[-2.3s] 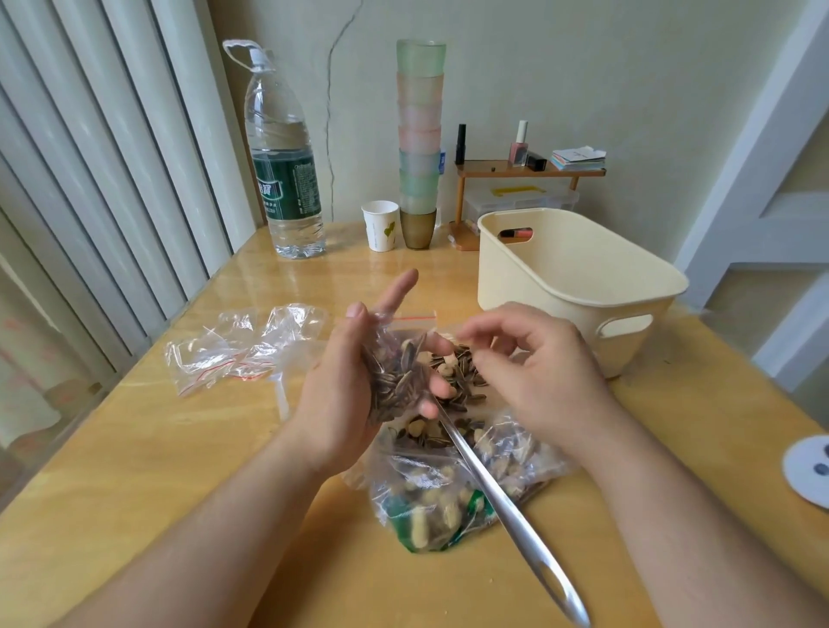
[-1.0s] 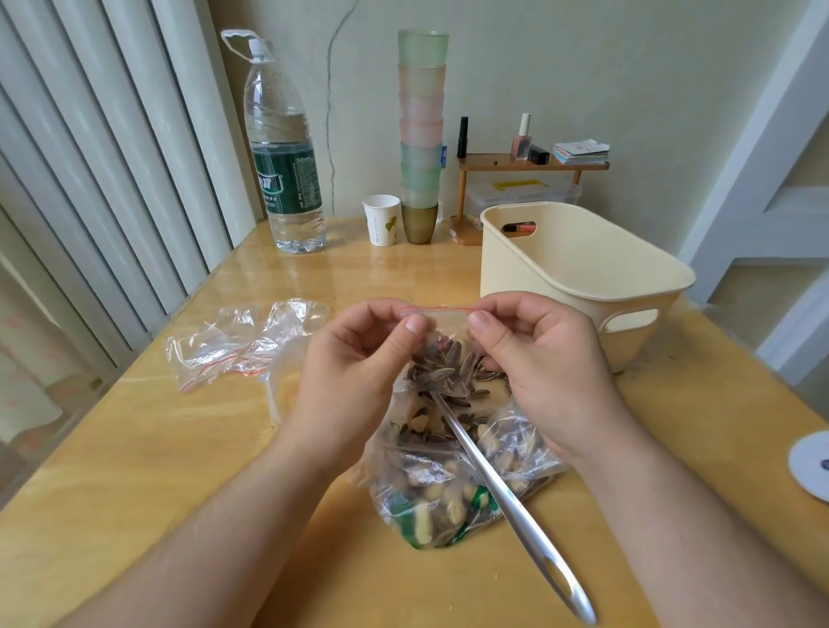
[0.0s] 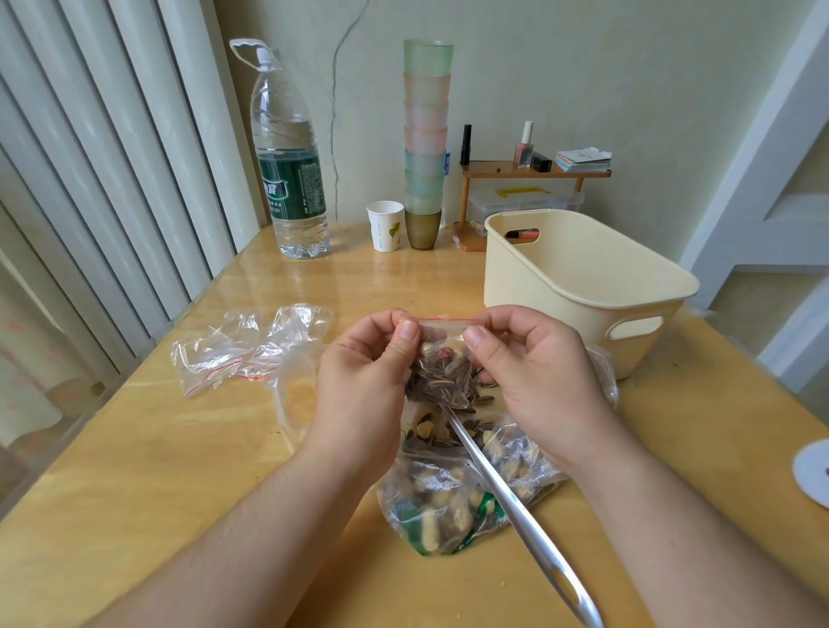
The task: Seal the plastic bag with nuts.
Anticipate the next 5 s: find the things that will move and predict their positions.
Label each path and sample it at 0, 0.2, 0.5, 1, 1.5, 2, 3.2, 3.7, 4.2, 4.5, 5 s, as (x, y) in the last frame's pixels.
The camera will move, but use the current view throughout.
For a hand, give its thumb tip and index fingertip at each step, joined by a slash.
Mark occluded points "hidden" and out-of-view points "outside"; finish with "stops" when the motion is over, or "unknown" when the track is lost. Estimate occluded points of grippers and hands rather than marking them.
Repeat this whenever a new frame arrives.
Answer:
small zip bag filled with nuts: (443, 366) (447, 367) (446, 367) (446, 371) (457, 370) (447, 379) (450, 385) (449, 379) (449, 377) (451, 383) (449, 385)
left hand: (412, 326)/(420, 332) (415, 326)/(425, 333) (420, 326)/(427, 331) (425, 326)/(424, 332) (439, 334)/(441, 330) (430, 338)/(436, 344) (448, 348)/(443, 348) (440, 336)/(444, 342) (439, 339)/(441, 344) (445, 342)/(448, 344) (445, 341)/(448, 348)
right hand: (465, 332)/(465, 326) (469, 330)/(470, 331) (467, 334)/(463, 322) (459, 338)/(459, 324) (469, 330)/(466, 327) (449, 344)/(453, 334) (455, 346)/(458, 346) (454, 345)/(460, 340) (455, 345)/(460, 340) (456, 342)/(457, 344) (454, 346)/(456, 345)

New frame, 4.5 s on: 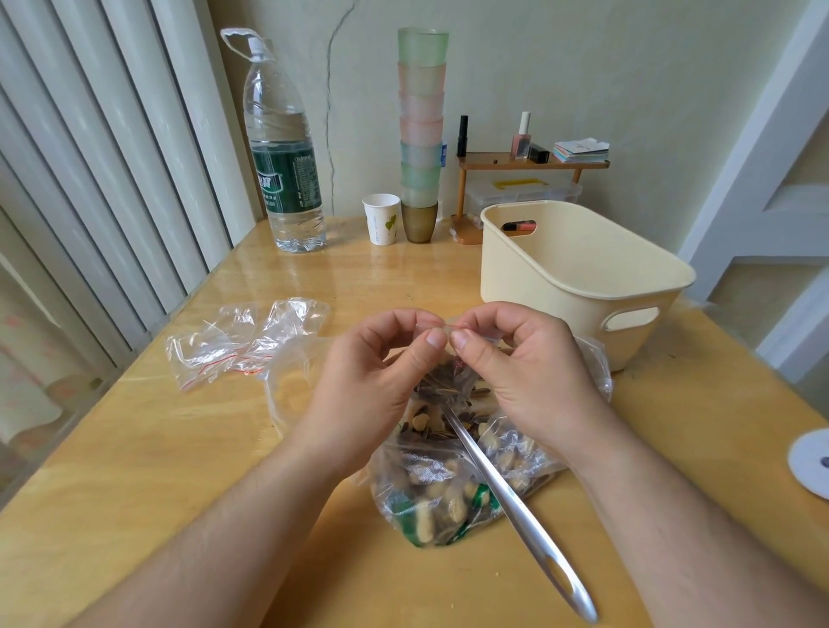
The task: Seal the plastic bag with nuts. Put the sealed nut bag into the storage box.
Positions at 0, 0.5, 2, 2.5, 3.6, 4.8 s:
small zip bag filled with nuts: (446, 375) (443, 377) (450, 361) (449, 362) (469, 341) (619, 266)
cream plastic storage box: (582, 280) (582, 280) (582, 280) (582, 280) (582, 280) (616, 260)
left hand: (439, 334)/(442, 336) (439, 333)/(442, 340) (427, 322)/(426, 330) (416, 320)/(430, 326) (447, 295)/(456, 300) (579, 279)/(558, 268)
right hand: (451, 334)/(451, 337) (448, 338)/(450, 337) (466, 329)/(470, 332) (468, 330)/(477, 332) (484, 304)/(472, 310) (631, 269)/(633, 241)

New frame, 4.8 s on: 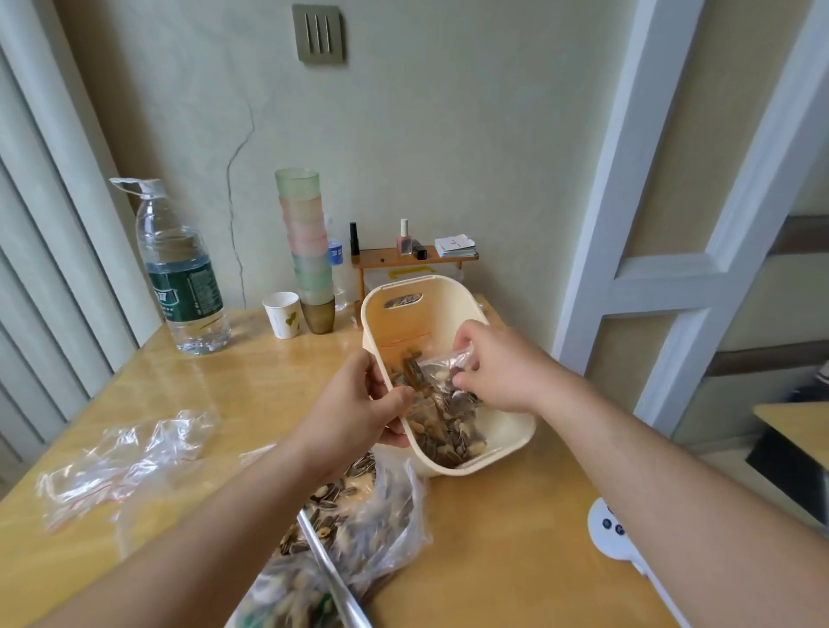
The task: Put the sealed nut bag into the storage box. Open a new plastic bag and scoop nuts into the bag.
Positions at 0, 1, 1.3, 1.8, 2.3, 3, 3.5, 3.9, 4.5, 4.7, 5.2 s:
small zip bag filled with nuts: (440, 375) (433, 422) (445, 433) hidden hidden hidden hidden hidden hidden hidden hidden
clear zip bag with red strip: hidden hidden hidden hidden hidden hidden (147, 442) (259, 401) (283, 435) (286, 439) (298, 437)
left hand: (406, 392)/(390, 383) (411, 391)/(399, 381) (409, 382)/(398, 378) (389, 351)/(382, 362) (272, 476)/(284, 473) (153, 497)/(181, 479) (143, 437)/(142, 435) (272, 395)/(266, 409) (303, 462)/(286, 459) (293, 467)/(296, 450) (265, 443)/(271, 420)
right hand: (453, 375)/(455, 351) (459, 455)/(449, 422) (467, 405)/(452, 411) (413, 415)/(409, 419) (407, 398)/(403, 406) (252, 503)/(242, 506) (270, 473)/(259, 480) (275, 429)/(275, 410) (291, 473)/(283, 453) (298, 467)/(286, 447) (318, 436)/(298, 426)

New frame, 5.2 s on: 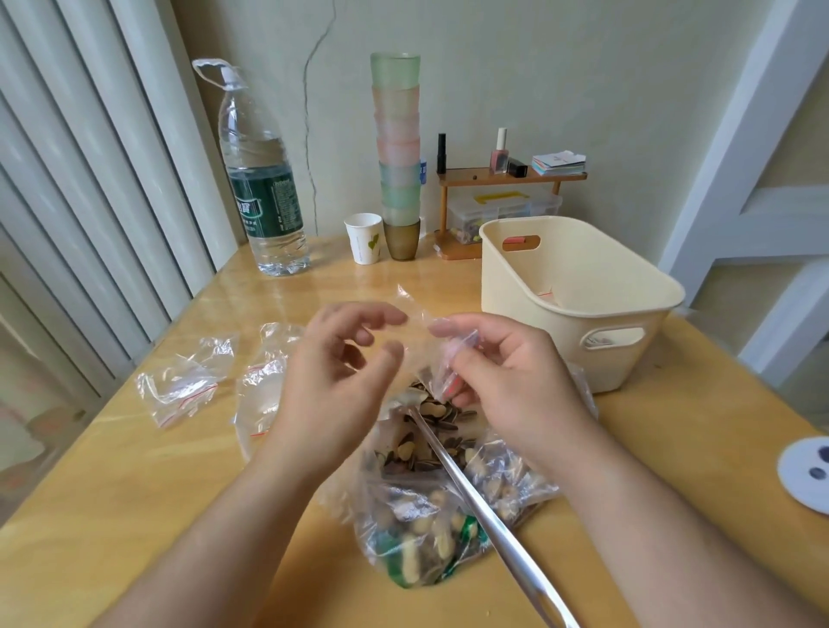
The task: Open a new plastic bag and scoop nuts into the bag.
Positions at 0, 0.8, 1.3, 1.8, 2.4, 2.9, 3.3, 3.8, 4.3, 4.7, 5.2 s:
clear zip bag with red strip: (430, 343) (436, 379) (442, 386) (438, 382) (427, 390) (414, 380) (397, 405) (388, 455) (396, 435) (391, 412) (385, 504)
metal ladle: (479, 508) (479, 508) (479, 508) (479, 508) (479, 508) (479, 508) (486, 526) (485, 310) (448, 332) (457, 348) (497, 318)
left hand: (397, 344)/(405, 317) (469, 424)/(436, 338) (422, 361)/(413, 339) (461, 416)/(443, 333) (469, 440)/(450, 349) (447, 419)/(433, 346) (400, 429)/(407, 402) (389, 476)/(417, 451) (406, 449)/(446, 428) (394, 431)/(417, 406) (362, 554)/(419, 500)
right hand: (452, 344)/(433, 329) (456, 369)/(434, 334) (461, 364)/(442, 345) (455, 363)/(448, 349) (446, 374)/(455, 345) (448, 345)/(463, 342) (451, 452)/(412, 465) (464, 342)/(462, 356) (458, 354)/(497, 378) (468, 388)/(507, 417) (475, 361)/(491, 400)

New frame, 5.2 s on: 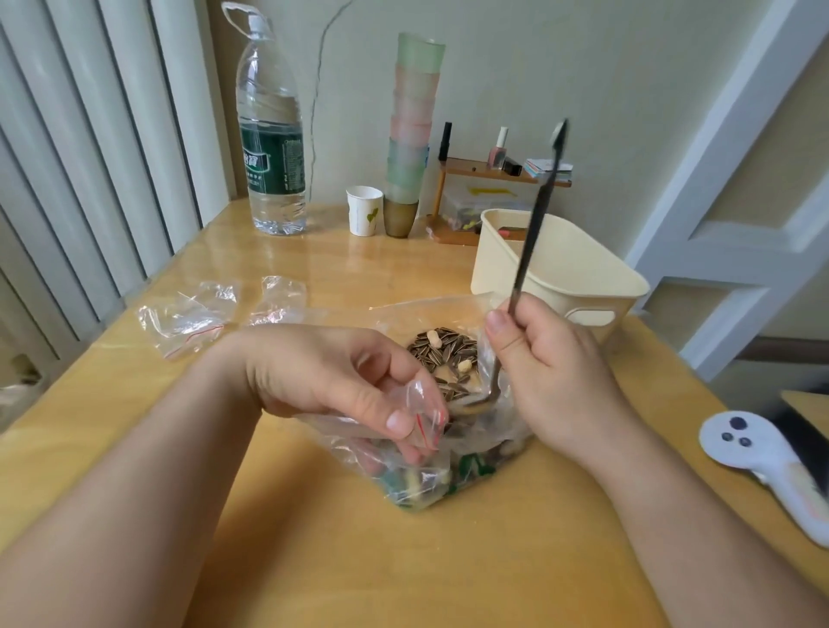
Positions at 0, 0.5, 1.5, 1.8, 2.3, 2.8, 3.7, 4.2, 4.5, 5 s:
clear zip bag with red strip: (414, 417) (419, 389) (392, 320) (396, 320) (411, 319) (428, 339) (429, 341) (417, 339) (414, 333) (407, 328)
metal ladle: (522, 274) (473, 355) (496, 278) (509, 291) (579, 256) (593, 244) (544, 278) (548, 315) (573, 283) (532, 268)
large plastic bag of nuts: (440, 408) (442, 428) (474, 363) stops
left hand: (409, 441)/(433, 424) (426, 415)/(438, 401) (430, 317)/(413, 324) (425, 314)/(414, 319) (444, 339)/(422, 284) (456, 360)/(435, 302) (455, 354)/(427, 304) (448, 345)/(414, 302) (446, 339)/(420, 304) (431, 298)/(414, 286)
right hand: (495, 311)/(502, 346) (448, 391)/(455, 420) (449, 310)/(448, 319) (459, 316)/(455, 331) (522, 275)/(515, 291) (539, 267)/(529, 283) (498, 290)/(496, 304) (484, 302)/(482, 303) (521, 278)/(510, 289) (511, 296)/(508, 312)

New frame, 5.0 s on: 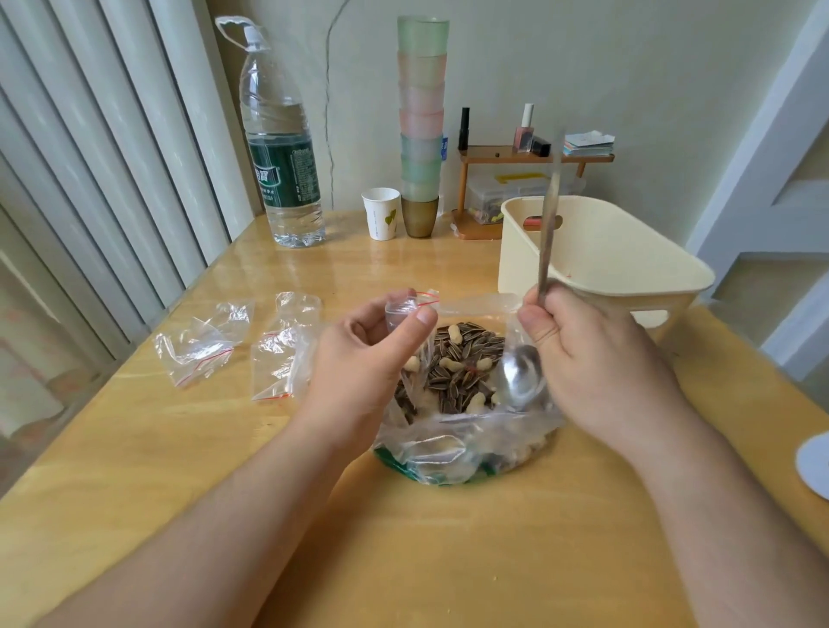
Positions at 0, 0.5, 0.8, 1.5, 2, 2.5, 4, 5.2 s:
clear zip bag with red strip: (409, 347) (411, 343) (427, 358) (435, 366) (431, 371) (438, 362) (405, 357) (438, 363)
metal ladle: (544, 272) (535, 296) (532, 275) (537, 279) (505, 319) (489, 332) (535, 308) (617, 252)
left hand: (432, 313)/(419, 297) (433, 313)/(421, 295) (449, 336)/(437, 314) (462, 343)/(447, 320) (460, 340)/(442, 317) (459, 334)/(440, 314) (415, 309)/(420, 324) (471, 383)/(450, 327)
right hand: (526, 305)/(527, 322) (512, 314)/(506, 327) (524, 307)/(531, 334) (506, 306)/(515, 339) (483, 336)/(482, 363) (473, 350)/(472, 380) (489, 327)/(483, 346) (564, 271)/(551, 293)

